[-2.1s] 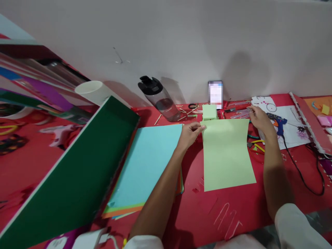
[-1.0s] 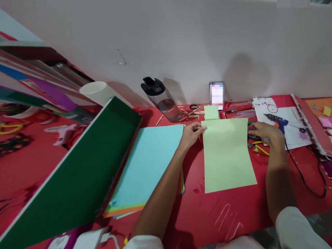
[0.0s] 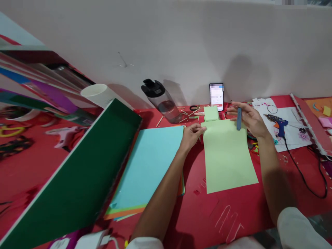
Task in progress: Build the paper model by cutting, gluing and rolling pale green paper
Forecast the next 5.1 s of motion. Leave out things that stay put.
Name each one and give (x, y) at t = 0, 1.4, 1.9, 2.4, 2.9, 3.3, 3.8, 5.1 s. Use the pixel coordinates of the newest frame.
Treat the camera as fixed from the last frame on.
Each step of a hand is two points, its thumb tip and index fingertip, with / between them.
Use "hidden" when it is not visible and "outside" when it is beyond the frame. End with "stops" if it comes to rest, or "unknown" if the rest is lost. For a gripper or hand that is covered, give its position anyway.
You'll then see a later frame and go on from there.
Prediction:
blue-grey pen: (239, 119) (235, 124) stops
right hand: (239, 110)/(231, 104) (228, 123)/(229, 124) (227, 123)/(229, 124) (228, 123)/(229, 123) (227, 124)/(228, 124) (228, 123)/(228, 122) (229, 123)/(230, 123) (229, 121)/(226, 119)

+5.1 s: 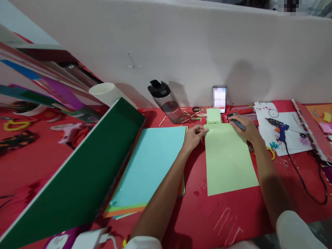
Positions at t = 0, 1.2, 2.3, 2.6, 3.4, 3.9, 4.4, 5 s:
pale green paper sheet: (230, 159) (222, 158) (226, 183) stops
blue-grey pen: (238, 124) hidden (253, 138) (253, 137) (242, 149) (244, 142) (241, 144) (239, 143)
left hand: (210, 129)/(203, 133) (209, 135)/(205, 132) (209, 155)/(211, 152) (208, 154)/(209, 155) (226, 151)/(225, 152) (222, 146)/(222, 148) stops

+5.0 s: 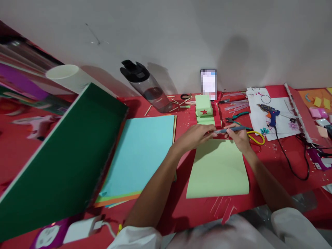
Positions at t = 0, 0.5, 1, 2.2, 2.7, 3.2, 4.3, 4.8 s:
pale green paper sheet: (218, 168) (218, 168) (218, 168) (200, 179) (199, 173) (200, 163) (206, 154) (207, 156)
left hand: (215, 133)/(213, 137) (218, 133)/(216, 136) (218, 133)/(215, 137) (203, 138)/(198, 139) (196, 135)/(195, 136) (198, 130)/(200, 132) (200, 134)/(203, 130) (204, 140)/(203, 137)
right hand: (226, 129)/(224, 129) (227, 129)/(225, 129) (226, 130)/(223, 129) (226, 139)/(222, 134) (220, 131)/(213, 129) (209, 137)/(203, 133) (218, 130)/(211, 129) (211, 132)/(206, 129)

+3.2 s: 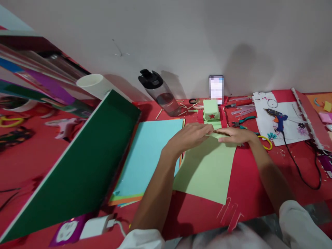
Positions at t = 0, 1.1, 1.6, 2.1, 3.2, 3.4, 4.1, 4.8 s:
pale green paper sheet: (207, 166) (213, 158) (214, 160) (217, 161) (223, 144) (225, 146) (226, 149) (227, 152)
left hand: (206, 134)/(208, 136) (208, 137)/(210, 133) (212, 143)/(210, 141) (211, 147)/(212, 138) (210, 127)/(210, 130) (207, 129)/(207, 134) stops
right hand: (217, 141)/(210, 137) (225, 134)/(217, 133) (218, 136)/(213, 133) (220, 142)/(220, 137) (225, 134)/(229, 128) (225, 136)/(227, 126) (226, 140)/(228, 131) (228, 142)/(232, 138)

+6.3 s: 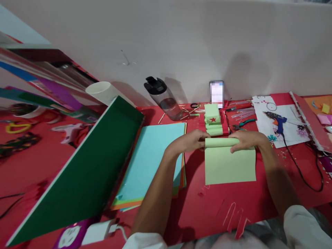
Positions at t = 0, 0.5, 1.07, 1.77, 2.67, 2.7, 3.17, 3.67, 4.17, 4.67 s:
pale green paper sheet: (229, 160) (227, 164) (224, 153) (224, 102) (219, 100) (219, 100) (218, 100) (217, 100) (214, 103) (212, 103)
left hand: (206, 146)/(208, 149) (201, 153)/(205, 156) (199, 153)/(204, 154) (207, 122)/(206, 124) (204, 122)/(203, 123) (204, 121)/(203, 123) (205, 121)/(203, 122) (205, 121)/(202, 122) stops
right hand: (230, 153)/(230, 145) (238, 152)/(231, 144) (244, 136)/(235, 134) unknown

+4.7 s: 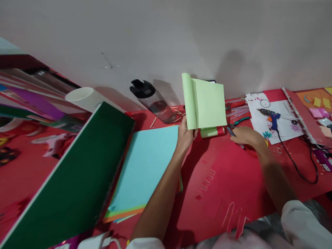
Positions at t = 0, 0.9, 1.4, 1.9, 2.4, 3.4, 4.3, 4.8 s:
blue-grey pen: (234, 136) (230, 130) (225, 114) (222, 121) (221, 124) (220, 125) (216, 134) (216, 133)
left hand: (196, 123)/(194, 121) (199, 124)/(196, 122) (200, 127)/(200, 122) (201, 126)/(202, 120) (202, 126)/(203, 121) (202, 126)/(203, 120) (203, 128)/(204, 122) (202, 130)/(204, 121)
right hand: (233, 138)/(236, 143) (225, 136)/(225, 139) (227, 115)/(221, 127) (217, 121)/(214, 126) (211, 126)/(212, 127) (211, 128)/(209, 127) (209, 133)/(208, 134) (208, 133)/(208, 134)

